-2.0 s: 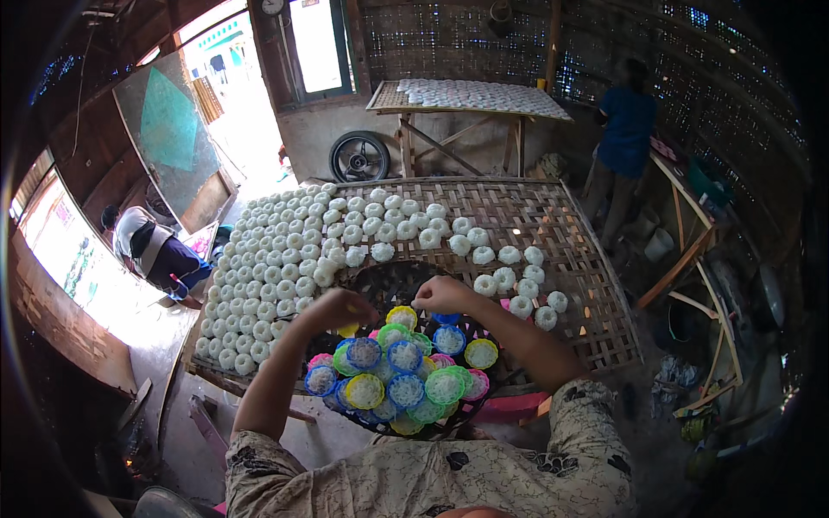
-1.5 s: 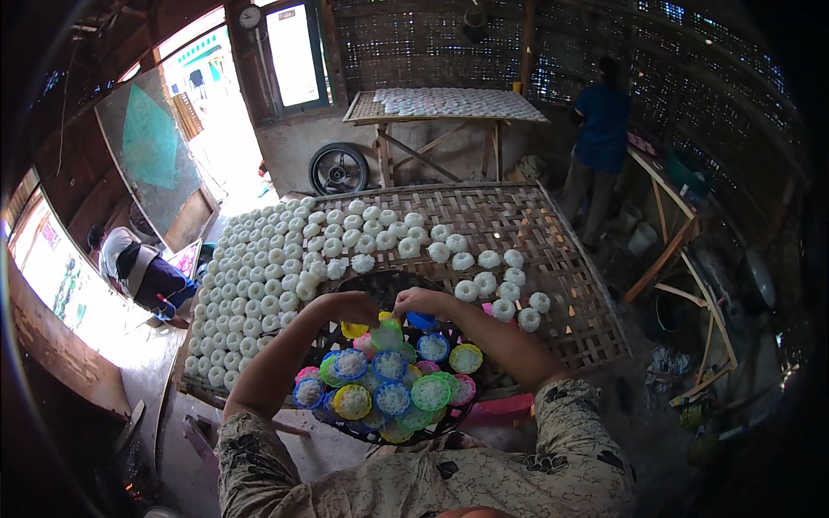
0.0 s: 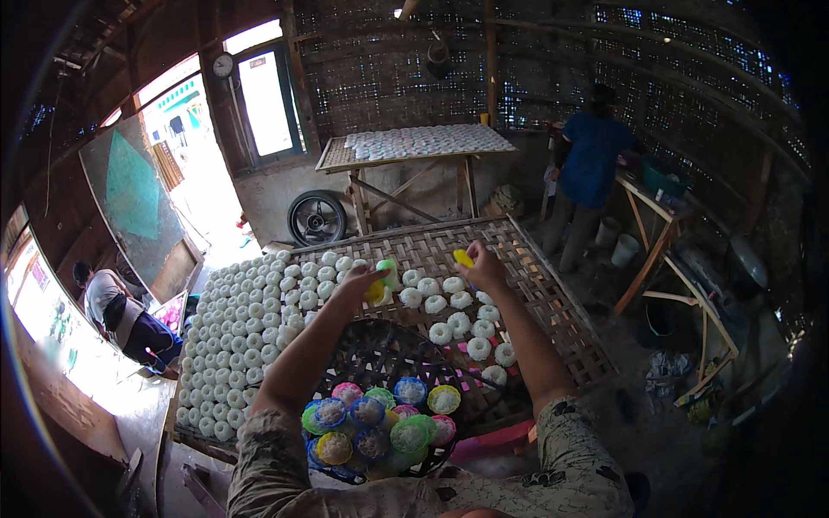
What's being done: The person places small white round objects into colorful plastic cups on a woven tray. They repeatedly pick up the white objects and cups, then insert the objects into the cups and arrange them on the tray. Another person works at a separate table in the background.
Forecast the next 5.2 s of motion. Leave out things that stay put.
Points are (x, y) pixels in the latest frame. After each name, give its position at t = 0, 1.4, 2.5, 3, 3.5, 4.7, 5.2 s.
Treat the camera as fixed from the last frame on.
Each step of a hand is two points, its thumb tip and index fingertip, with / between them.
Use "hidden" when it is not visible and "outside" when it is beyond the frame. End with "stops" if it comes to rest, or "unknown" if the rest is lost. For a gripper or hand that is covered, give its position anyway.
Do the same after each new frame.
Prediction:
yellow plastic cup: (462, 258) (623, 427) hidden hidden hidden hidden hidden
yellow plastic cup: (376, 293) (607, 434) hidden hidden hidden hidden hidden
green plastic cup: (387, 272) (618, 450) hidden hidden hidden hidden hidden
yellow plastic cup: (443, 399) (443, 399) (444, 398) (472, 381) (553, 347) (595, 402) hidden
blue plastic cup: (411, 390) (411, 390) (411, 390) (411, 390) (408, 386) (593, 418) hidden
left hand: (386, 273)/(380, 272) (494, 322)/(508, 286) (408, 383)/(413, 371) (414, 360)/(410, 359) (411, 372)/(407, 369) (528, 380)/(558, 353) (352, 309)/(361, 292)
right hand: (459, 263)/(470, 253) (634, 446)/(635, 422) (451, 394)/(455, 388) (480, 376)/(490, 368) (544, 360)/(560, 353) (607, 408)/(596, 394) outside

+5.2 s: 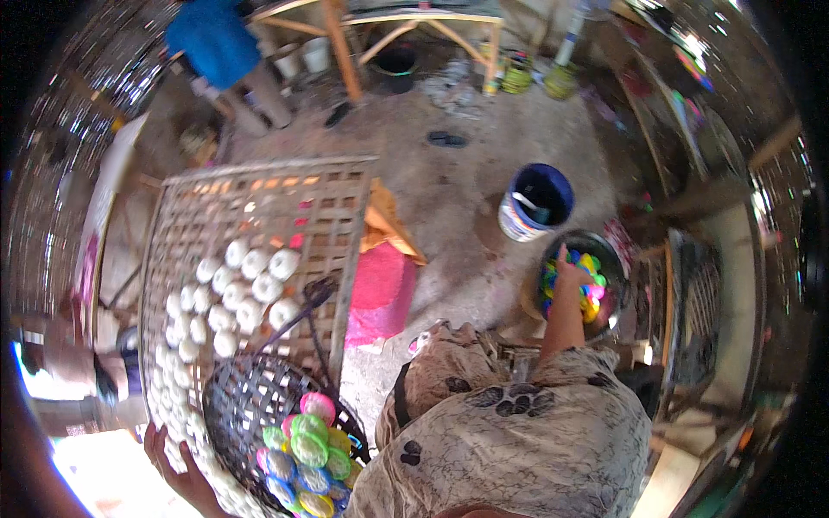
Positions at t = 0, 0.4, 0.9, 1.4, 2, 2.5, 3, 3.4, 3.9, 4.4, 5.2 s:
green plastic cup: (310, 448) (310, 448) (296, 429) (220, 236) (280, 188) (298, 207) (319, 226) (313, 196) (302, 225) (365, 237) (486, 242)
green plastic cup: (310, 427) (310, 427) (301, 437) (217, 270) (243, 247) (292, 290) (292, 290) (329, 226) (297, 327) (319, 343) hidden
blue plastic cup: (281, 465) (281, 465) (277, 453) (185, 373) (228, 226) (213, 223) (200, 218) (207, 218) (288, 247) (358, 259) (474, 223)
left hand: (178, 442)/(162, 427) (258, 456)/(235, 439) (301, 458)/(267, 439) (193, 373)/(175, 361) (236, 231)/(219, 218) (227, 231)/(203, 216) (217, 220)/(195, 212) (221, 224)/(201, 206) (296, 265)/(267, 217) (320, 356)/(314, 317) (265, 371)/(236, 324)
right hand: (598, 275)/(585, 254) (362, 287)/(336, 279) (317, 427)/(282, 432) (214, 241)/(219, 234) (253, 195)/(269, 177) (275, 231)/(276, 202) (323, 253)/(312, 206) (317, 225)/(311, 185) (310, 203)/(280, 225) (375, 209)/(338, 229) (501, 226)/(477, 212)

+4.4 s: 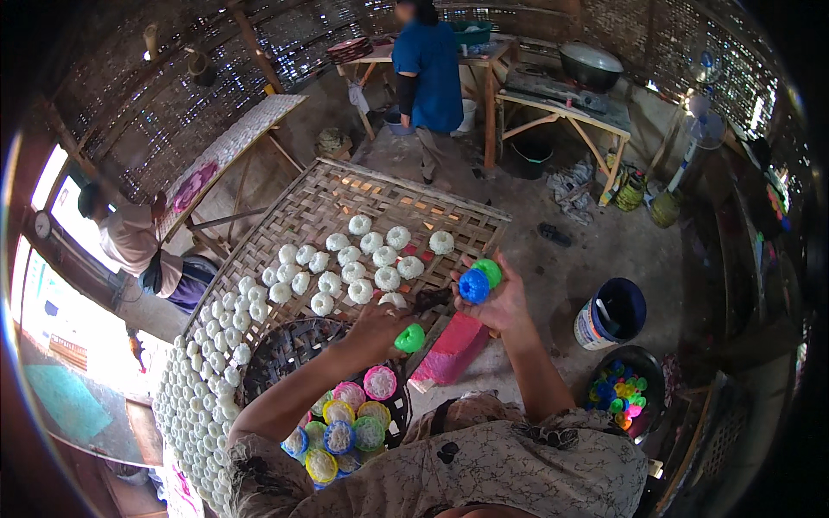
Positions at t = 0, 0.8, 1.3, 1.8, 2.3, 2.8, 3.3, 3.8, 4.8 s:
green plastic cup: (487, 272) (567, 317) hidden hidden hidden hidden hidden hidden hidden
blue plastic cup: (474, 286) (564, 299) hidden hidden hidden hidden hidden hidden hidden
pink plastic cup: (380, 382) (380, 382) (380, 382) (385, 383) (386, 367) (392, 231) (324, 192) (313, 196) (264, 484)
blue plastic cup: (294, 440) (294, 440) (294, 440) (299, 438) (301, 439) (267, 418) (288, 225) (273, 228) hidden
left hand: (401, 351)/(414, 318) (368, 329)/(373, 281) (270, 364)/(257, 332) (326, 435)/(296, 409) (313, 429)/(298, 425) (253, 416)/(254, 418) (297, 230)/(281, 231) (280, 234)/(264, 227) (262, 479)/(251, 473)
right hand: (501, 255)/(468, 259) (583, 309)/(568, 291) (638, 337)/(625, 316) (409, 389)/(372, 368) (409, 378)/(378, 351) (387, 212)/(384, 223) (318, 200)/(327, 193) (308, 192)/(313, 194) (305, 416)/(299, 410)

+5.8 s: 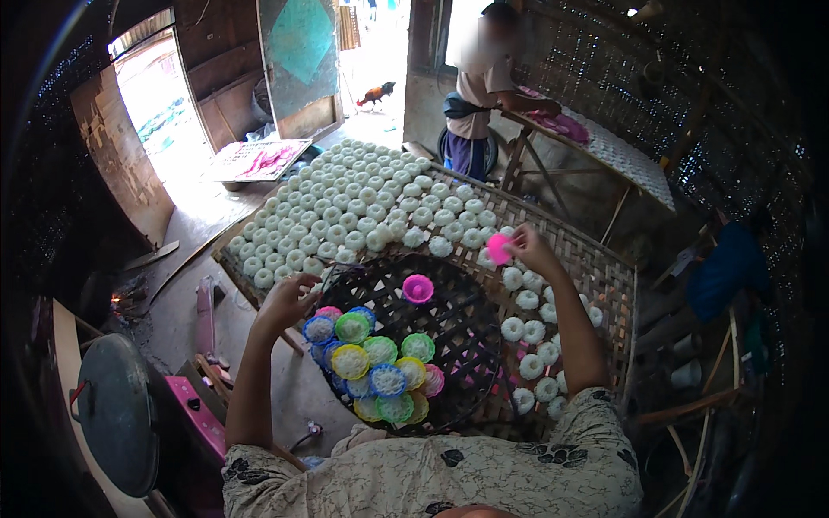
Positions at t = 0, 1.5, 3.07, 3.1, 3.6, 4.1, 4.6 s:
pink plastic cup: (499, 249) (418, 288) stops
blue plastic cup: (320, 329) (492, 249) (446, 306) stops
green plastic cup: (417, 347) (549, 252) (478, 315) stops
pink plastic cup: (329, 312) (329, 312) (330, 325) (330, 321) (392, 263) (559, 225) (536, 236)
blue plastic cup: (363, 315) hidden (362, 321) (361, 317) (404, 291) (583, 239) (545, 259)
left hand: (325, 293)/(321, 279) (492, 258)/(482, 233) (326, 311)/(331, 311) (326, 308)/(330, 309) (380, 254)/(375, 256) (551, 231)/(552, 216) (525, 246)/(531, 228)
right hand: (502, 252)/(510, 243) (555, 255)/(562, 252) (368, 313)/(371, 307) (367, 312)/(371, 307) (414, 282)/(415, 279) (573, 246)/(584, 239) (543, 268)/(551, 256)

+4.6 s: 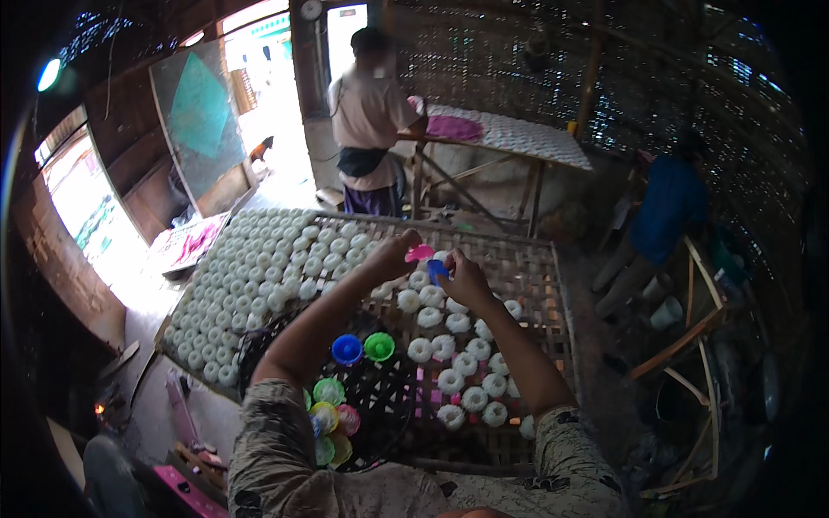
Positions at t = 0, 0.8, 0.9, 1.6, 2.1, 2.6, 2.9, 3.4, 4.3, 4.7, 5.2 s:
pink plastic cup: (418, 253) (334, 317) stops
blue plastic cup: (438, 271) (361, 323) stops
green plastic cup: (296, 401) (296, 401) (299, 399) (325, 346) (476, 226) (496, 258) (426, 278) (316, 334) stops
green plastic cup: (329, 391) (330, 391) (331, 391) (375, 360) (528, 248) (511, 273) (440, 298) (376, 339) stops
yellow plastic cup: (268, 417) (268, 417) (268, 417) (268, 417) (268, 417) (268, 417) (268, 417) (268, 417) (272, 413) (303, 374) (558, 312)
yellow plastic cup: (324, 417) (324, 417) (324, 417) (324, 417) (324, 417) (324, 417) (324, 417) (324, 417) (311, 382) (480, 365) (575, 348)
left hand: (415, 264)/(416, 245) (292, 389)/(300, 382) (296, 393)/(300, 386) (317, 340)/(319, 343) (476, 242)/(466, 222) (488, 271)/(492, 247) (415, 280)/(423, 267) (315, 321)/(318, 307) (279, 399)/(277, 397) (298, 360)/(293, 354) (532, 330)/(539, 310)
right hand: (439, 280)/(446, 266) (333, 380)/(324, 379) (335, 383)/(325, 380) (388, 351)/(392, 345) (517, 261)/(533, 253) (507, 286)/(515, 273) (444, 311)/(452, 295) (370, 328)/(365, 322) (325, 378)/(329, 374) (493, 369)/(499, 366) (561, 370)/(573, 366)

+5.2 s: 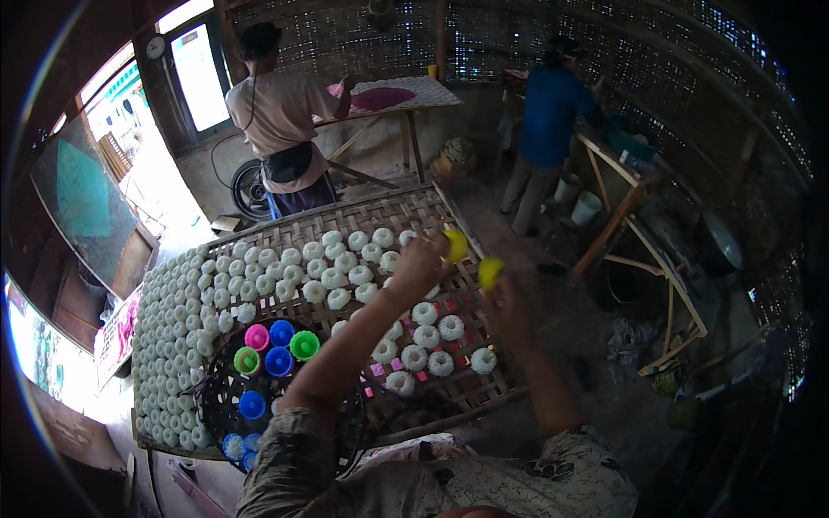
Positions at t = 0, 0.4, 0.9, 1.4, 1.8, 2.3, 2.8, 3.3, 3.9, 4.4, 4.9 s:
yellow plastic cup: (453, 245) (423, 270) (271, 392) stops
yellow plastic cup: (490, 272) (471, 290) (309, 379) (290, 384) stops
blue plastic cup: (251, 405) (251, 405) (251, 405) (247, 409) (265, 378) (293, 397) (293, 397) (293, 397) hidden hidden hidden
blue plastic cup: (227, 465) (227, 465) (227, 465) (227, 465) (222, 470) (227, 465) (213, 418) (337, 365) (471, 327) hidden hidden
blue plastic cup: (250, 448) (250, 448) (250, 448) (250, 448) (252, 447) (256, 443) (252, 425) (342, 406) (342, 406) (327, 407) (358, 363)
blue plastic cup: hidden hidden hidden hidden hidden hidden hidden hidden (331, 380) (254, 380) (245, 397)
white round rice cake: hidden hidden (282, 410) (282, 410) (282, 410) (284, 412) (463, 293) (469, 315) hidden hidden hidden
left hand: (441, 272)/(439, 250) (411, 279)/(411, 259) (274, 373)/(275, 357) (250, 429)/(247, 423) (259, 439)/(256, 429) (256, 435)/(248, 428) (229, 410)/(222, 409) (352, 338)/(348, 324) (330, 393)/(335, 373) (255, 393)/(247, 375) (257, 424)/(248, 408)
right hand: (486, 298)/(496, 289) (477, 304)/(484, 295) (329, 360)/(327, 351) (256, 390)/(255, 388) (290, 360)/(283, 355) (297, 406)/(283, 404) (464, 291)/(472, 279) (385, 332)/(355, 339) (464, 334)/(487, 320) (334, 411)/(328, 383) (368, 372)/(368, 349)

